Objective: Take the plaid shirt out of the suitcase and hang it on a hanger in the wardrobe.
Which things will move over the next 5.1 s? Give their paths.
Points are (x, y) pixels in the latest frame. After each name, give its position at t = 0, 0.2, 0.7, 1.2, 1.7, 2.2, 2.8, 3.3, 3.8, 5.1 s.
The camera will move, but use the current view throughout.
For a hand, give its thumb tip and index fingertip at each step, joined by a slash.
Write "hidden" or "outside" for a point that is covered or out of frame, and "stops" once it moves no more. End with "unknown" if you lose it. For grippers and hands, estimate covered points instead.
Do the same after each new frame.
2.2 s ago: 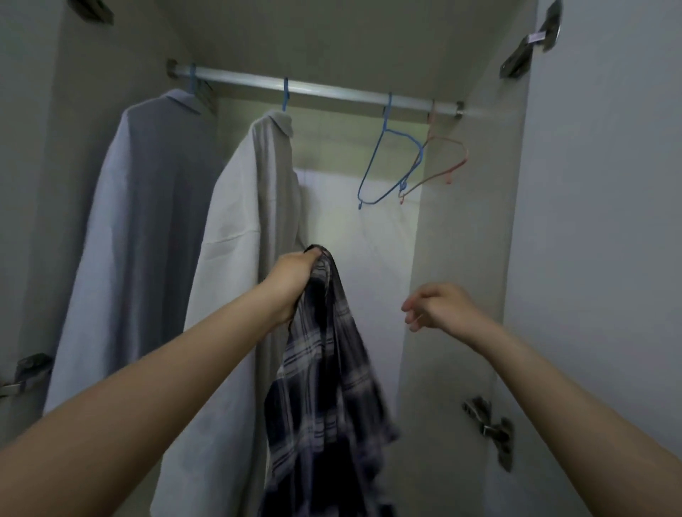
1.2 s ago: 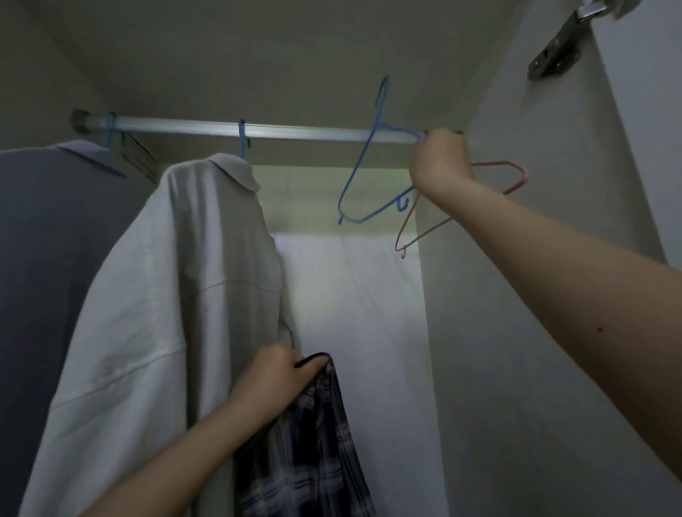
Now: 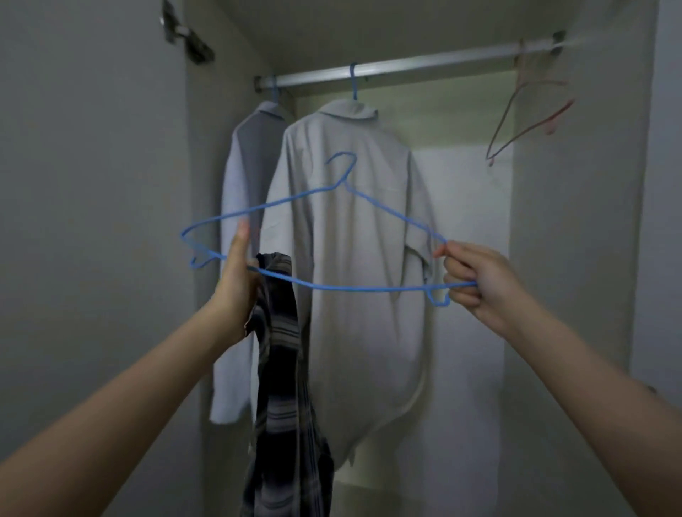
black and white plaid shirt: (282, 410) (222, 456) (156, 499) outside outside outside outside outside outside outside
blue hanger: (336, 237) (295, 266) (239, 281) (281, 360) outside outside outside outside outside (270, 516)
left hand: (249, 221)/(294, 265) (219, 254)/(240, 287) (182, 307)/(194, 340) (226, 355)/(229, 384) (189, 451)/(185, 461) outside/(221, 495) outside outside (163, 470)/(162, 488) outside
right hand: (448, 245)/(437, 256) (414, 287)/(401, 299) (313, 348)/(323, 323) (331, 265)/(315, 282) (383, 433)/(358, 426) outside outside outside outside outside

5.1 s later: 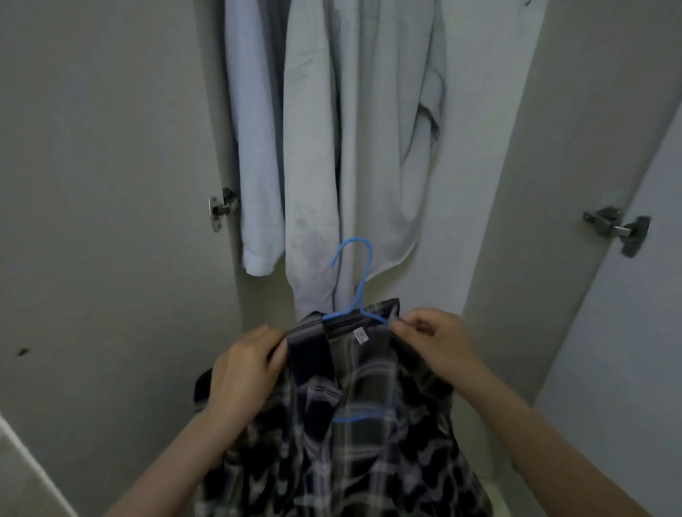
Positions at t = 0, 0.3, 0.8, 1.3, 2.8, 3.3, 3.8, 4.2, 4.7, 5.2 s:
black and white plaid shirt: (346, 437) (353, 415) (364, 398) (390, 404) (418, 360) (458, 261) (525, 162) (528, 91) (489, 78) (503, 97)
blue hanger: (356, 311) (353, 290) (357, 276) (355, 303) (435, 244) (474, 117) outside outside outside outside
left hand: (286, 340)/(280, 348) (276, 323)/(286, 324) (322, 323)/(303, 301) (353, 387)/(341, 388) (349, 277)/(349, 277) (373, 167)/(373, 176) (476, 122)/(452, 95) (458, 61)/(449, 39) (448, 68)/(446, 61) (456, 53)/(451, 43)
right hand: (392, 327)/(395, 334) (412, 327)/(409, 316) (427, 315)/(422, 324) (428, 328)/(427, 339) (468, 272)/(470, 262) (584, 186)/(572, 197) outside/(635, 20) outside outside outside

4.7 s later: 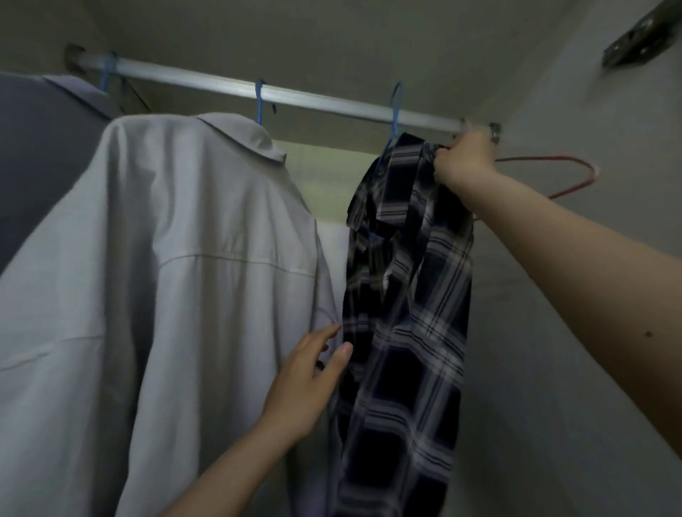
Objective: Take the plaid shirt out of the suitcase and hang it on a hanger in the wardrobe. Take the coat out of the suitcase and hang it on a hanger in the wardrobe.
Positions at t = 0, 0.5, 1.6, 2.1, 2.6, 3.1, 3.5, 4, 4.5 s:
black and white plaid shirt: (405, 336) (483, 408) hidden hidden hidden hidden hidden hidden hidden
left hand: (350, 341)/(344, 319) (365, 346)/(350, 309) unknown
right hand: (443, 154)/(459, 138) (476, 143)/(479, 167) unknown

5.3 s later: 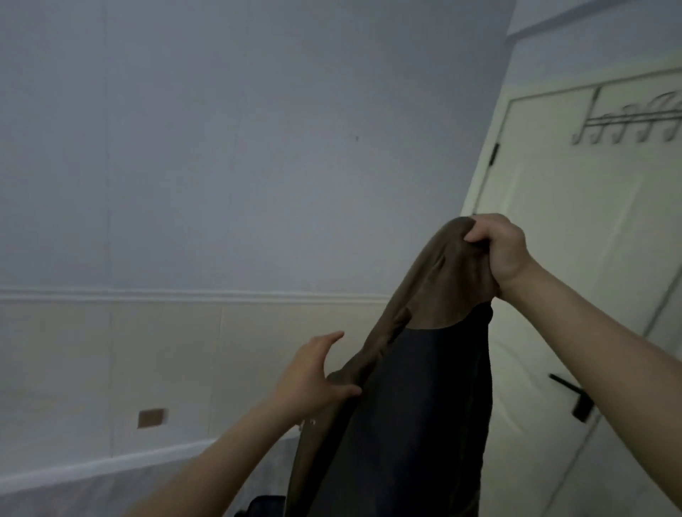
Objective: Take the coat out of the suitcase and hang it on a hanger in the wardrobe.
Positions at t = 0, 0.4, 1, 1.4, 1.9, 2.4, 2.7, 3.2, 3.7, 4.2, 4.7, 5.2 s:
brown leather coat: (410, 394) (477, 416) outside hidden hidden hidden hidden hidden hidden hidden hidden hidden
left hand: (359, 389)/(341, 330) (349, 329)/(357, 305) unknown
right hand: (461, 240)/(451, 240) outside unknown

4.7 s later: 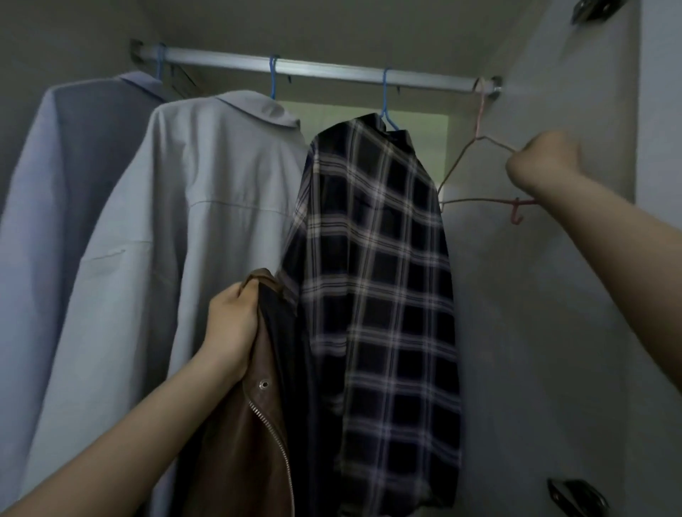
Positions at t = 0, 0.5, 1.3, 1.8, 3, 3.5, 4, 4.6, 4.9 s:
pink hanger: (485, 171) (506, 166) outside hidden hidden hidden hidden hidden hidden
brown leather coat: (256, 421) outside hidden hidden hidden hidden hidden hidden hidden
left hand: (262, 283)/(274, 290) (162, 353)/(161, 401) unknown
right hand: (523, 159)/(530, 164) (592, 148)/(590, 172) unknown

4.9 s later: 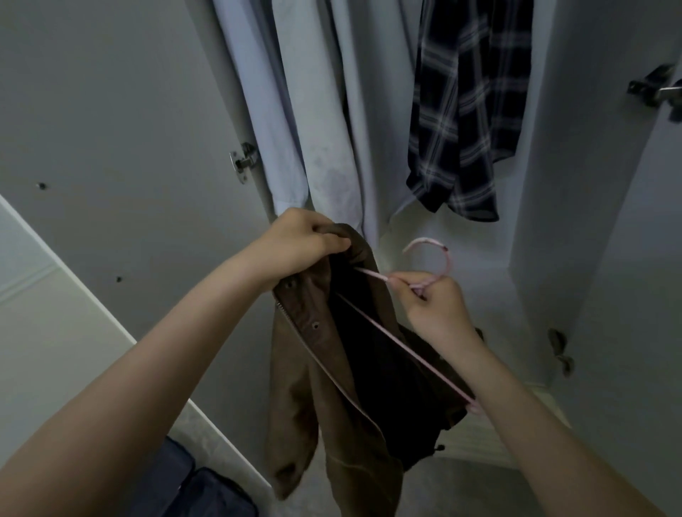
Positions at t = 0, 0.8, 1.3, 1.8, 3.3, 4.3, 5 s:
pink hanger: (405, 314) (415, 233) (412, 179) (346, 208) (348, 236) (399, 226) (391, 184)
brown leather coat: (346, 373) (349, 330) (329, 320) (334, 332) (339, 329) (363, 365) (383, 325)
left hand: (347, 240)/(339, 246) (323, 211)/(296, 227) (285, 157)/(271, 183) (228, 195)/(222, 218) (263, 285)/(255, 314) (303, 241)/(298, 229) (289, 206)/(277, 172)
right hand: (393, 280)/(383, 277) (475, 191)/(441, 212) (371, 337)/(380, 313) (436, 302)/(445, 304) (415, 289)/(423, 296) (455, 262)/(460, 279) (472, 217)/(480, 233)

